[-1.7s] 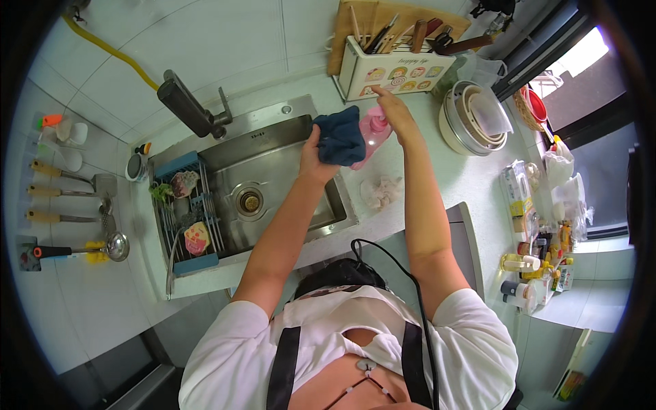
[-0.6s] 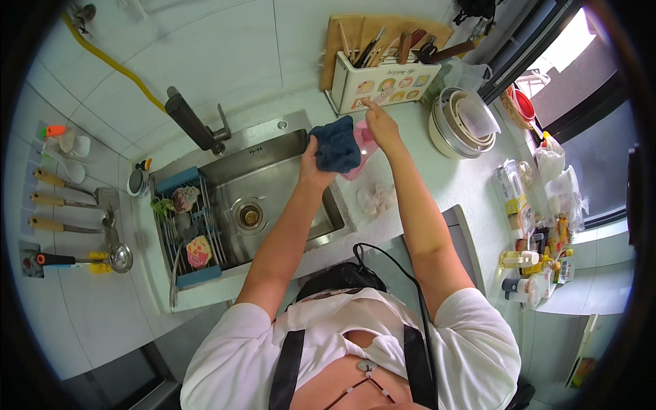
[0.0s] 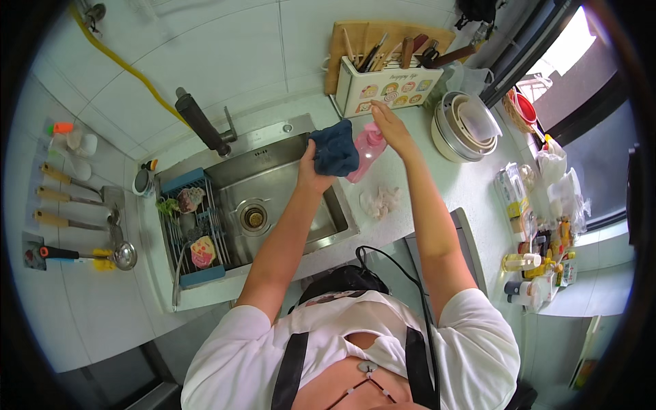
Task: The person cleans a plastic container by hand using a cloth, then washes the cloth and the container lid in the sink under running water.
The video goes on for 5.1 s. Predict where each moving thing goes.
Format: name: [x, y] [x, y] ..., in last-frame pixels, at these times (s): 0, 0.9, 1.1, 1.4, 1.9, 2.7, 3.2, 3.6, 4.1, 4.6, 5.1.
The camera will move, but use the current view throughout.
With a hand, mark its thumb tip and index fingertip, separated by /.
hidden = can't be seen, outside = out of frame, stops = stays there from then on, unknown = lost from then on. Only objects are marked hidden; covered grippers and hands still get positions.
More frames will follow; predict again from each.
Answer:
blue cloth: [334, 150] [260, 173] [249, 184] [242, 185] [275, 178] [258, 180] [271, 181] [270, 178] [273, 173] [264, 174] [258, 181]
pink soap pump bottle: [367, 150] [273, 109] [261, 100] stops
left hand: [310, 138]/[332, 132] [235, 175]/[253, 160] [224, 186]/[241, 171] [218, 190]/[233, 173] [247, 178]/[261, 169] [248, 165]/[260, 164] [242, 159]/[244, 168] [247, 147]/[250, 152] [248, 153]/[253, 157] [244, 176]/[262, 168] [231, 174]/[236, 165]
right hand: [374, 114]/[371, 102] [283, 85]/[283, 75] [263, 80]/[265, 66] [271, 82]/[278, 70] [291, 149]/[281, 151] [251, 172]/[257, 170] [293, 166]/[297, 170] [295, 187]/[300, 167] [283, 185]/[284, 173] [274, 161]/[271, 142] [267, 178]/[271, 162]

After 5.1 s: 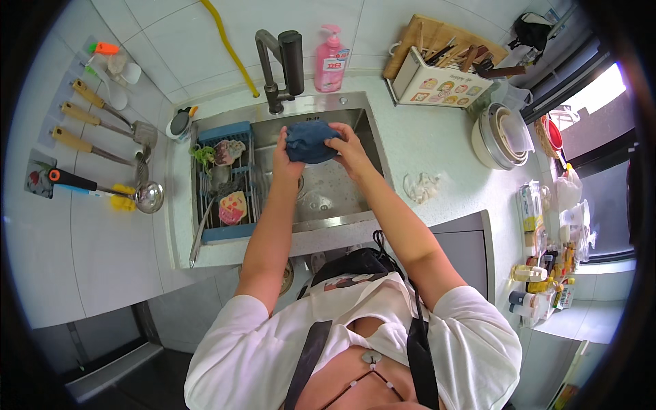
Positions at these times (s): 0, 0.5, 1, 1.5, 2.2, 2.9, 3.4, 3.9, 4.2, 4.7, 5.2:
blue cloth: [311, 142] [316, 140] [316, 141] [317, 145] [321, 148] [309, 138] [322, 151] [308, 159] [320, 147] stops
left hand: [282, 132]/[287, 124] [292, 132]/[309, 128] [312, 123]/[326, 122] [311, 131]/[321, 130] [302, 123]/[312, 134] [293, 115]/[298, 114] [285, 149]/[295, 146] [298, 130]/[310, 135] [301, 125]/[314, 131] [306, 129]/[314, 132] [301, 161]/[292, 134]
right hand: [326, 140]/[329, 127] [319, 133]/[331, 122] [310, 137]/[316, 124] [312, 130]/[317, 129] [329, 114]/[327, 107] [320, 167]/[330, 127] [335, 145]/[333, 127] [306, 170]/[301, 156] [314, 141]/[324, 135] [315, 125]/[324, 129] [339, 113]/[327, 125]

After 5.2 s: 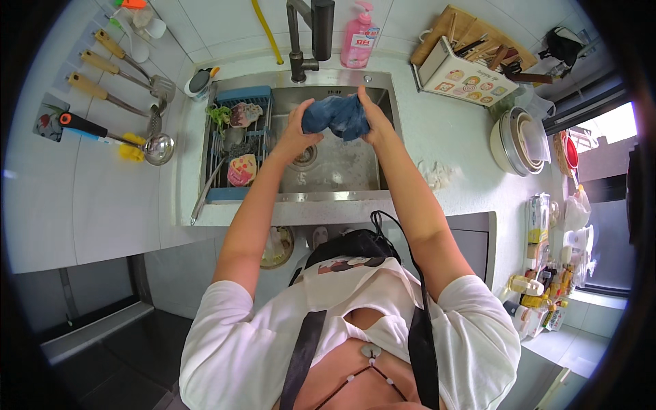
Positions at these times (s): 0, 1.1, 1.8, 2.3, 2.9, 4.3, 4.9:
blue cloth: [336, 117] [335, 124] [327, 117] [314, 116] [322, 106] [341, 120] [331, 113]
left hand: [317, 130]/[310, 102] [303, 110]/[302, 101] [318, 98]/[323, 98] [314, 86]/[324, 97] [315, 90]/[329, 98] [334, 139]/[330, 119] [295, 92]/[306, 92]
right hand: [360, 87]/[347, 97] [373, 105]/[360, 110] [315, 119]/[332, 100] [310, 103]/[318, 105] [316, 93]/[326, 95] [367, 80]/[356, 86] [394, 90]/[385, 90]

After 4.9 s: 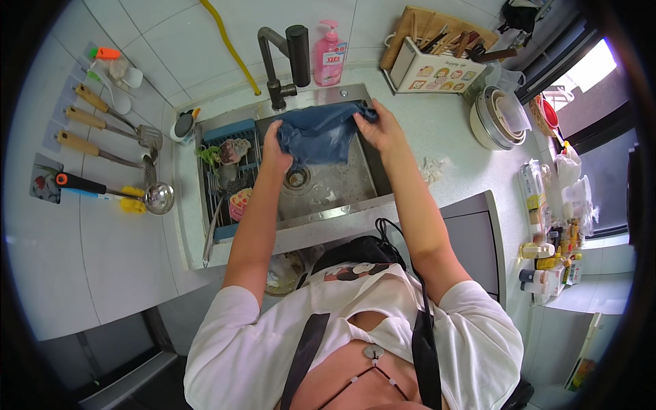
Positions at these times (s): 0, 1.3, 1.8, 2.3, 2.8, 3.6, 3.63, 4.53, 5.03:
blue cloth: [320, 133] [326, 147] [321, 145] [326, 144] [317, 133] [329, 140] [324, 140] [324, 127] [325, 133]
left hand: [282, 120]/[293, 118] [314, 118]/[321, 121] [312, 115]/[322, 119] [301, 133]/[308, 138] [297, 116]/[311, 119] [315, 118]/[330, 118] [312, 121]/[326, 120] [297, 128]/[307, 122] [301, 116]/[317, 115]
right hand: [374, 100]/[366, 102] [355, 153]/[358, 146] [327, 161]/[329, 151] [331, 136]/[330, 123] [320, 143]/[329, 119] [329, 115]/[333, 115] [330, 114]/[334, 114] [353, 110]/[340, 115] [339, 118]/[341, 110]

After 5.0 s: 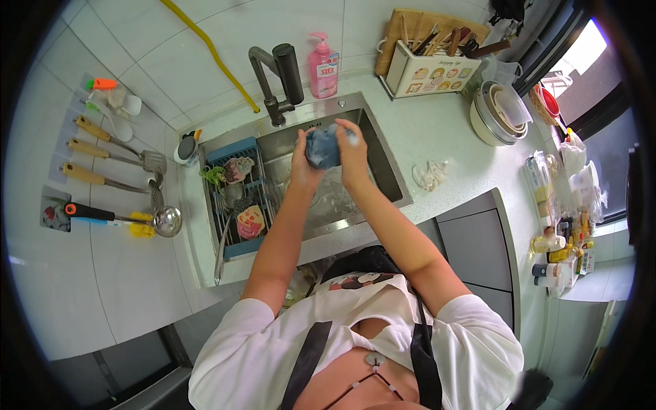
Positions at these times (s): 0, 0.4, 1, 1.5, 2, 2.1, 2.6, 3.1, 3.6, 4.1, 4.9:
blue cloth: [324, 148] [324, 148] [323, 154] [323, 140] [318, 150] [322, 150] [314, 149] [326, 151] [323, 145] [328, 152] [338, 148]
left hand: [298, 132]/[315, 130] [315, 124]/[320, 131] [313, 132]/[318, 132] [325, 155]/[316, 132] [299, 123]/[308, 129] [297, 125]/[308, 130] [292, 125]/[314, 126] [306, 150]/[323, 149] [308, 139]/[314, 132] [316, 133]/[324, 135] [325, 133]/[330, 135]
right hand: [335, 131]/[337, 123] [321, 143]/[327, 139] [326, 127]/[332, 130] [343, 113]/[336, 119] [339, 161]/[334, 142] [344, 157]/[339, 138] [323, 169]/[329, 136] [337, 149]/[332, 123] [337, 150]/[336, 120] [328, 133]/[333, 134] [338, 125]/[346, 130]

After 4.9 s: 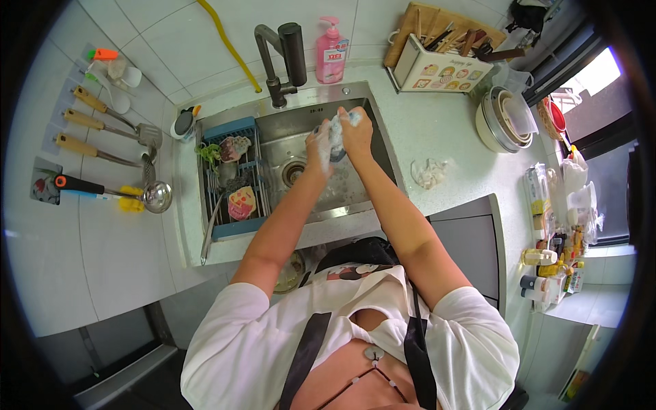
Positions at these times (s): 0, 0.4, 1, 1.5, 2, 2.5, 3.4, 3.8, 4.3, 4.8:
blue cloth: [337, 135] [333, 135] [339, 148] [338, 161] [359, 171] [339, 181] [345, 185] stops
dark faucet lever: hidden hidden hidden hidden [289, 72] [289, 72] [297, 79] [300, 83] [299, 80] [297, 78]
left hand: [325, 119]/[331, 122] [322, 114]/[328, 117] [333, 127]/[335, 133] [320, 143]/[319, 146] [346, 160]/[347, 160] [320, 169]/[322, 164] [280, 144]/[283, 141] [293, 135]/[297, 134] [317, 122]/[314, 122] [313, 137]/[314, 139]
right hand: [340, 112]/[347, 118] [329, 139]/[343, 119] [343, 139]/[346, 134] [340, 157]/[342, 154] [377, 177]/[381, 164] [358, 171]/[358, 164] [301, 79]/[304, 73] [314, 83]/[309, 76] [356, 159]/[358, 157] [417, 172]/[419, 161]

